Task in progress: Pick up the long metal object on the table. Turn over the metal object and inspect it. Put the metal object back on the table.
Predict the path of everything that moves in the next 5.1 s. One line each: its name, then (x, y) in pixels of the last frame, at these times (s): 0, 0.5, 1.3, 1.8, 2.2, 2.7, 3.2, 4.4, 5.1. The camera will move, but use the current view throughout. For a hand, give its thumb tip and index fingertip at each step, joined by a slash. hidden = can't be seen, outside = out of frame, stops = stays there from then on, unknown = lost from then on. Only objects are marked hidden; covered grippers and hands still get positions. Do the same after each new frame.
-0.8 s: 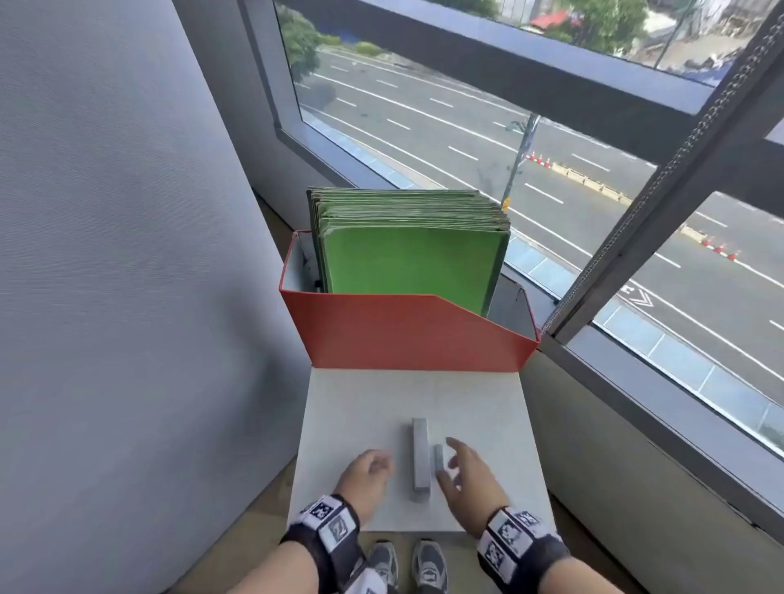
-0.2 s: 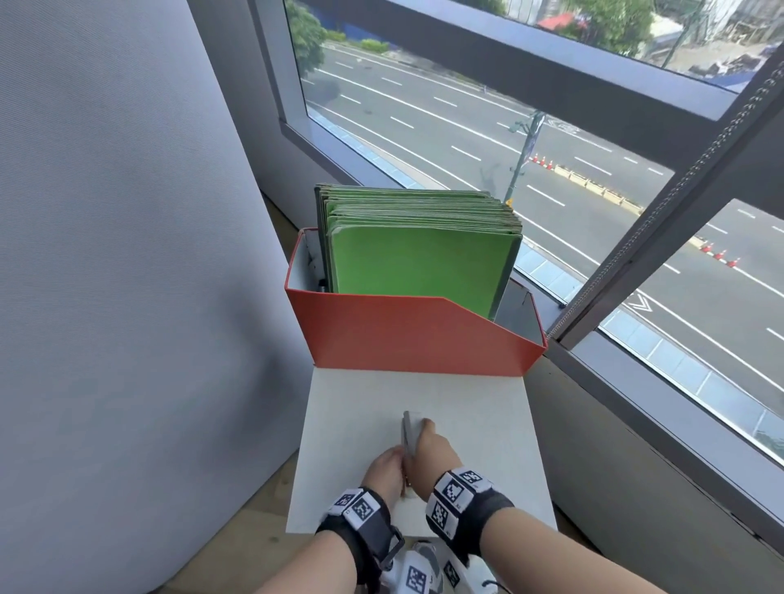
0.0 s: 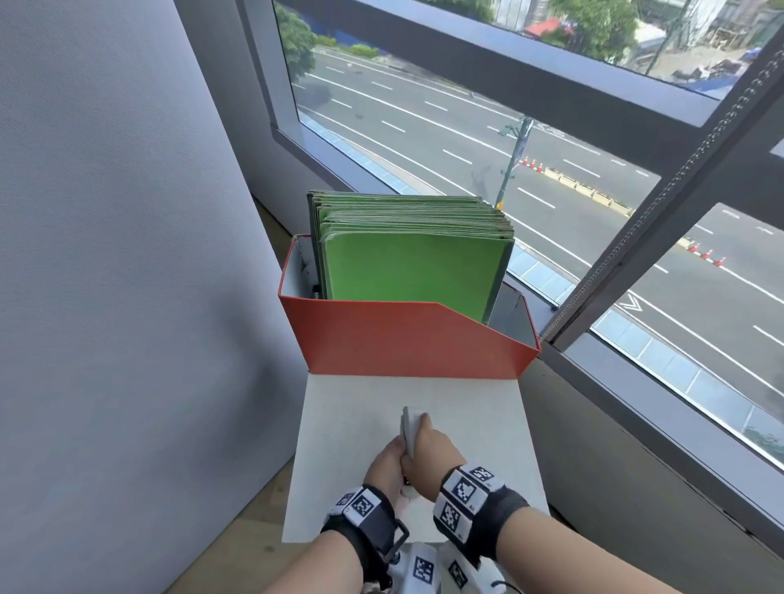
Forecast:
long grey metal stapler: (408, 441) (419, 462) (400, 448) (401, 450) (406, 447) (410, 448) (412, 448) (422, 461) (411, 459)
small strip of staples: (438, 469) (438, 469) (438, 469) (437, 467) (436, 437) (417, 437) (415, 442) hidden hidden
left hand: (409, 437)/(424, 446) (413, 463)/(429, 462) (395, 463)/(422, 459) (396, 465)/(415, 458) (400, 459)/(421, 454) (406, 459)/(425, 457) (405, 459)/(426, 459) (413, 469)/(438, 465) (408, 462)/(424, 458)
right hand: (409, 447)/(426, 416) (432, 426)/(446, 439) (423, 366)/(426, 380) (441, 468)/(438, 447) (445, 427)/(446, 425) (423, 435)/(424, 428) (423, 440)/(424, 435) (432, 369)/(434, 375) (414, 388)/(422, 389)

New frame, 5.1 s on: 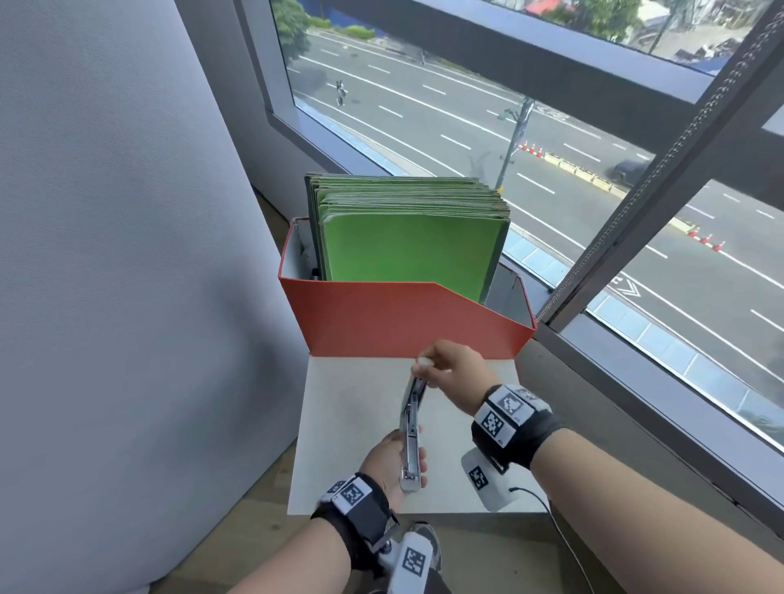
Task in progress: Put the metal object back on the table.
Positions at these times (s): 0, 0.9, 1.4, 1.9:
long grey metal stapler: (410, 435) (412, 443) (438, 434) (476, 393)
left hand: (408, 438)/(423, 434) (426, 440)/(429, 445) (448, 428)/(453, 434) (480, 406)/(489, 400)
right hand: (413, 367)/(420, 367) (418, 467)/(426, 451) (439, 459)/(438, 439) (477, 412)/(472, 399)

